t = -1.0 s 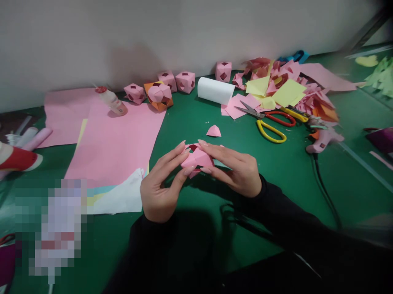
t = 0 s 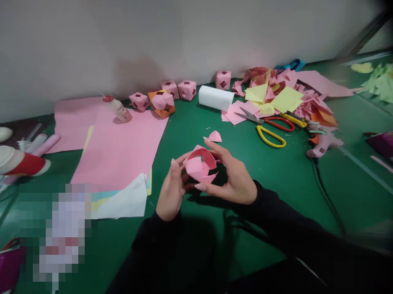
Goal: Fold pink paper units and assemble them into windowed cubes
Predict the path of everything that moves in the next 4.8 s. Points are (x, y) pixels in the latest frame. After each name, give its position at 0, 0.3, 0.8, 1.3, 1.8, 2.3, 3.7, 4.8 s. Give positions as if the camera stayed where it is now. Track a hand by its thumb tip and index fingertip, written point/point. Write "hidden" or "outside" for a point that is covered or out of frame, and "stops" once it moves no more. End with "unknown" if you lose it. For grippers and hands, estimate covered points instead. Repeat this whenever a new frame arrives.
partly assembled pink paper cube: (200, 166) (201, 164) (179, 163) (189, 169) (186, 171) (188, 167) (189, 164) (186, 164)
folded pink paper unit: (215, 136) (215, 136) (215, 136) (211, 140) (207, 145) (207, 152) hidden (209, 152)
folded pink paper unit: hidden hidden (219, 159) (219, 159) (219, 159) hidden (211, 152) (223, 152)
left hand: (178, 160)/(193, 152) (216, 181)/(193, 149) (167, 155)/(188, 155) (171, 157)/(195, 160) (178, 161)/(194, 159) (189, 170)/(189, 154) (185, 163)/(196, 162) (181, 161)/(188, 155)
right hand: (196, 187)/(203, 140) (206, 173)/(204, 141) (218, 149)/(216, 138) (214, 142)/(214, 137) (207, 150)/(207, 139) (205, 156)/(207, 149) (218, 150)/(214, 133) (220, 159)/(222, 149)

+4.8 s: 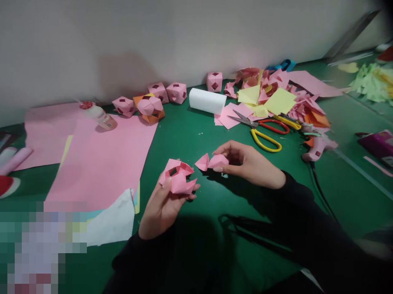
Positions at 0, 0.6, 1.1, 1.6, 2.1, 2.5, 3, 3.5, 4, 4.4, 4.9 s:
partly assembled pink paper cube: (178, 177) (188, 183) (187, 181) (189, 180) (189, 181) (190, 181) (190, 179) (189, 179) (189, 179) (189, 181) (193, 181)
folded pink paper unit: (218, 163) (206, 173) (203, 170) (202, 171) (203, 169) (202, 170) (203, 170) (202, 172) (202, 172) (202, 173) (207, 178)
left hand: (171, 176)/(181, 167) (193, 193)/(197, 178) (188, 192)/(190, 172) (193, 192)/(192, 172) (193, 194)/(194, 173) (193, 195)/(194, 174) (199, 191)/(191, 167) (197, 190)/(190, 167) (196, 192)/(190, 166) (198, 195)/(193, 167) (196, 198)/(196, 172)
right hand: (215, 171)/(216, 158) (208, 172)/(200, 162) (207, 168)/(201, 158) (206, 170)/(200, 161) (210, 173)/(202, 160) (209, 173)/(199, 163) (208, 169)/(200, 162) (207, 172)/(198, 163) (207, 176)/(200, 163) (206, 175)/(197, 158) (211, 180)/(196, 157)

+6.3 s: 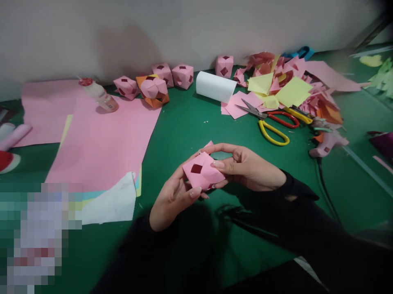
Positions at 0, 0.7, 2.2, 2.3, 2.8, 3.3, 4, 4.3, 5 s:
partly assembled pink paper cube: (200, 171) (202, 173) (192, 167) (192, 167) (192, 167) (192, 167) (190, 169) (192, 166) (196, 168)
folded pink paper unit: (213, 171) (215, 172) (214, 159) (213, 160) (212, 159) (217, 155) (215, 163) (215, 156) (214, 158)
left hand: (203, 189)/(209, 164) (200, 189)/(208, 162) (195, 179)/(197, 160) (195, 179)/(196, 160) (197, 181)/(195, 159) (198, 183)/(196, 160) (201, 190)/(191, 148) (199, 186)/(193, 155) (205, 187)/(201, 164)
right hand: (213, 167)/(202, 155) (215, 166)/(201, 152) (220, 158)/(214, 143) (219, 159)/(212, 144) (218, 160)/(210, 148) (221, 150)/(222, 152) (217, 154)/(217, 157) (219, 148)/(217, 151) (218, 153)/(220, 155)

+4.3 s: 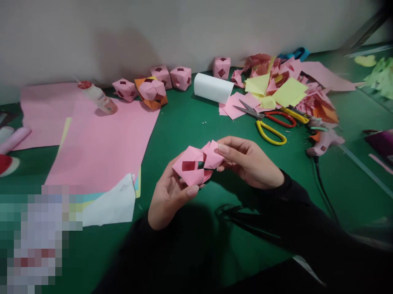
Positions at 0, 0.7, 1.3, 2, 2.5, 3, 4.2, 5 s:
partly assembled pink paper cube: (191, 167) (195, 168) (198, 170) (198, 168) (198, 168) (196, 165) (195, 165) (197, 169)
folded pink paper unit: (212, 156) (212, 158) (212, 162) (209, 162) (208, 162) (205, 161) (203, 163) (203, 165)
left hand: (197, 186)/(191, 156) (204, 187)/(200, 165) (207, 188)/(202, 158) (207, 187)/(199, 154) (207, 185)/(198, 155) (203, 181)/(196, 155) (200, 181)/(198, 160) (204, 187)/(193, 149)
right hand: (216, 148)/(215, 151) (216, 153)/(218, 155) (212, 154)/(213, 158) (206, 156)/(210, 159) (207, 159)/(210, 158) (206, 166)/(207, 151) (205, 167)/(201, 153) (202, 180)/(197, 161)

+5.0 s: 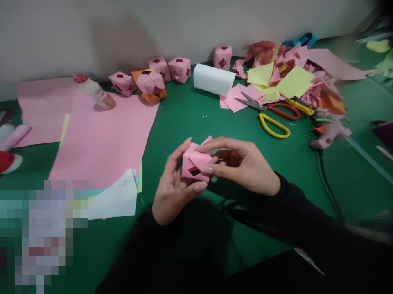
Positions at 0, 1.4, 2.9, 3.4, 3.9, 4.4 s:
left hand: (205, 181)/(193, 143) (189, 164)/(184, 156) (191, 166)/(185, 149) (187, 166)/(184, 148) (188, 167)/(186, 152) (185, 165)/(186, 154)
right hand: (202, 174)/(197, 155) (199, 163)/(200, 152) (198, 163)/(193, 149) (199, 167)/(195, 150) (199, 166)/(196, 153) (200, 163)/(200, 156)

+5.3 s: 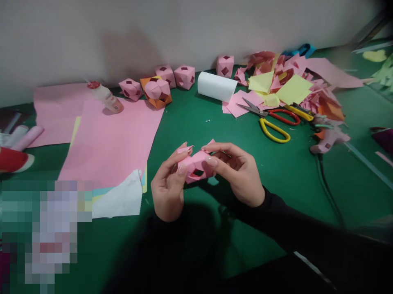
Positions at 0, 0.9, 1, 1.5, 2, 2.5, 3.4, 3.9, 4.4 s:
partly assembled pink paper cube: (196, 166) (197, 167) (196, 168) (189, 165) (192, 164) (182, 167) (191, 167) stops
folded pink paper unit: (205, 162) (206, 160) (207, 157) (208, 163) (203, 172) (208, 166) (211, 162) (214, 154) (213, 151)
left hand: (188, 166)/(190, 156) (201, 173)/(193, 153) (204, 173)/(194, 155) (202, 177)/(175, 149) (157, 155)/(183, 144) (173, 158)/(181, 143) (188, 171)/(189, 146) (187, 169)/(183, 142) (184, 165)/(188, 146)
right hand: (204, 160)/(205, 152) (207, 156)/(203, 149) (210, 151)/(207, 147) (212, 151)/(204, 157) (202, 186)/(202, 166) (206, 177)/(208, 158) (212, 161)/(210, 153) (216, 155)/(214, 144) (217, 148)/(213, 143)

